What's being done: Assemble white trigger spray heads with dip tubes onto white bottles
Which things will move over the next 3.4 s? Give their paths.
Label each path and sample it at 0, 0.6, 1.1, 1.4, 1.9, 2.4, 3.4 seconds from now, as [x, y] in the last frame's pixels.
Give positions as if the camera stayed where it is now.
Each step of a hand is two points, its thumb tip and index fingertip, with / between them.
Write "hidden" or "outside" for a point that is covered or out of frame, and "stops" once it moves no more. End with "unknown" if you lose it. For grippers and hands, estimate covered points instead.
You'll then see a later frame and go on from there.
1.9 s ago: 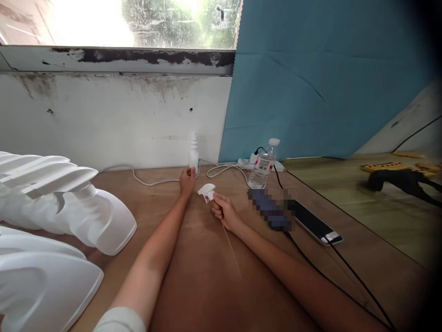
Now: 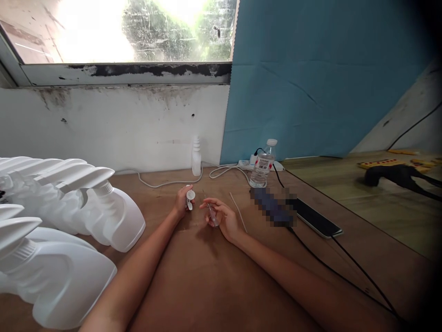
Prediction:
white trigger spray head: [190, 198] [196, 201] [196, 202] [196, 203] [192, 203] [198, 203] [205, 200]
small screwdriver: [212, 213] [221, 214] [220, 216] [218, 219] [221, 214] [225, 213] [230, 208]
left hand: [193, 185]/[192, 194] [200, 189]/[196, 196] [200, 190]/[195, 196] [200, 191]/[196, 197] [200, 191]/[195, 199] [201, 192]/[197, 198] [199, 201]/[206, 195]
right hand: [213, 204]/[207, 202] [211, 209]/[207, 205] [210, 210]/[205, 209] [209, 213]/[203, 213] [211, 210]/[205, 210] [215, 209]/[210, 210] [223, 205]/[221, 211]

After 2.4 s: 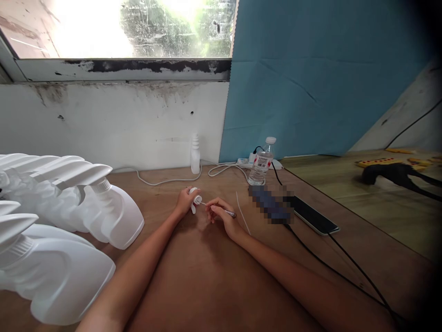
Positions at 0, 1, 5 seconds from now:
white trigger spray head: [196, 200] [203, 198] [205, 201]
left hand: [200, 190]/[195, 195] [198, 199]/[204, 192] unknown
right hand: [213, 207]/[208, 207] [221, 203]/[220, 209] [89, 273]/[128, 215]

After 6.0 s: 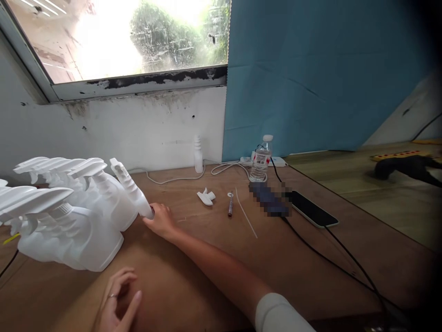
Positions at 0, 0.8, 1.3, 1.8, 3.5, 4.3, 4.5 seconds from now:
white plastic bottle: [139, 200] [193, 217] [191, 222] [191, 221] [190, 155] stops
white trigger spray head: [118, 169] [235, 220] [235, 212] [237, 192] [264, 215] [208, 197] [197, 206]
left hand: [142, 287]/[139, 274] [180, 222]/[187, 208] [183, 238]/[184, 206] [184, 242]/[188, 210] [195, 166]/[186, 159] [191, 193]/[193, 189] [194, 198]/[195, 198]
right hand: [142, 219]/[149, 207] [238, 191]/[216, 205] [224, 216]/[219, 208] [228, 206]/[227, 211] [247, 188]/[250, 201] [214, 195]/[214, 195] [203, 205]/[199, 198]

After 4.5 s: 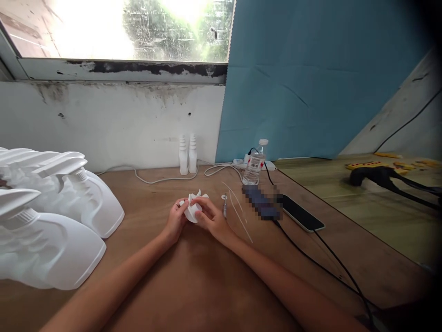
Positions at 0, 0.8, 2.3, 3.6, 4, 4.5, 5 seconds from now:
small screwdriver: [224, 207] [230, 213] [214, 237] [212, 243] [215, 239] [215, 239] [219, 230]
white trigger spray head: [193, 210] [181, 216] [184, 219] [183, 222] [186, 220] [184, 221] [185, 224]
left hand: [189, 201]/[188, 201] [182, 196]/[182, 207] [189, 201]/[186, 211] [190, 203]/[187, 212] [191, 202]/[187, 209] [190, 202]/[187, 210] [194, 203]/[190, 212]
right hand: [198, 209]/[195, 201] [217, 207]/[217, 208] [202, 231]/[198, 234] [200, 236]/[198, 240] [202, 232]/[204, 240] [203, 231]/[202, 237] [203, 223]/[204, 231]

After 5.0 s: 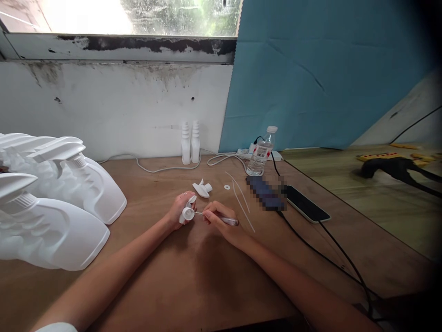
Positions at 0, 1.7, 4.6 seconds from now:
small screwdriver: [222, 219] [241, 193] [205, 245]
white trigger spray head: [187, 212] [194, 206] [190, 204]
white plastic bottle: [71, 235] [71, 235] [99, 234]
white trigger spray head with dip tube: [15, 189] [15, 189] [49, 189]
right hand: [206, 212]/[207, 220] [236, 183]/[234, 192] [102, 282]/[117, 211]

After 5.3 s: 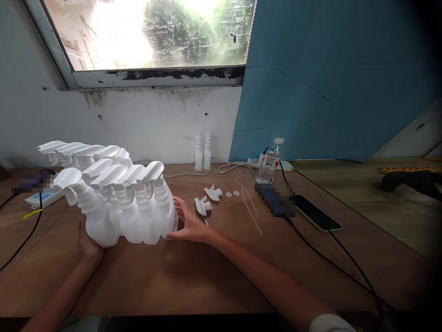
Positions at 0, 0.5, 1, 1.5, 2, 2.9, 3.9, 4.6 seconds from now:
white plastic bottle: [166, 210] [230, 185] [247, 189] [228, 213] [218, 211] [211, 209] [189, 178] [191, 151]
white trigger spray head with dip tube: [153, 172] [256, 150] [294, 156] [282, 172] [258, 180] [254, 185] [291, 187] [273, 186]
left hand: [85, 212]/[98, 207] [81, 214]/[93, 212] [131, 257]/[120, 252] [219, 237]/[212, 211] [211, 229]/[206, 215] [188, 206]/[200, 208] [176, 188]/[184, 186] [192, 166]/[185, 164]
right hand: [168, 242]/[172, 197] [221, 206]/[233, 179] [239, 204]/[249, 184] unknown

